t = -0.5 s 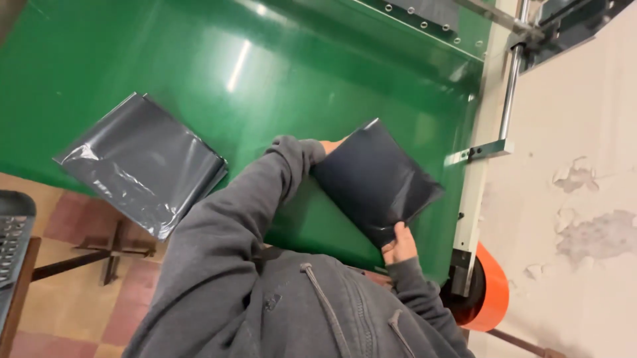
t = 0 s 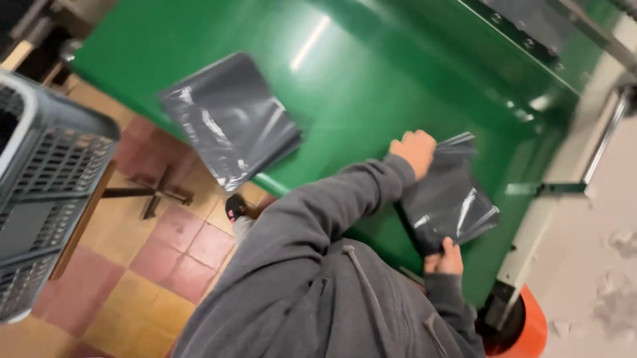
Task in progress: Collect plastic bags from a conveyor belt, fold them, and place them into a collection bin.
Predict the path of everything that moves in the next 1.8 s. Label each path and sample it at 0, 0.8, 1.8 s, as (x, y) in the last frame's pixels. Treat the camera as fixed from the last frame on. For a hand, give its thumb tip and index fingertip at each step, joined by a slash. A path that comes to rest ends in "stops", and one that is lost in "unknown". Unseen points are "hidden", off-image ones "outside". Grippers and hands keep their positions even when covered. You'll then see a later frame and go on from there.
folded black plastic bag: (445, 197) (274, 147) outside
left hand: (428, 154)/(423, 150) (246, 112)/(234, 106) outside
right hand: (449, 241)/(449, 241) (297, 170)/(309, 166) outside/(12, 190)

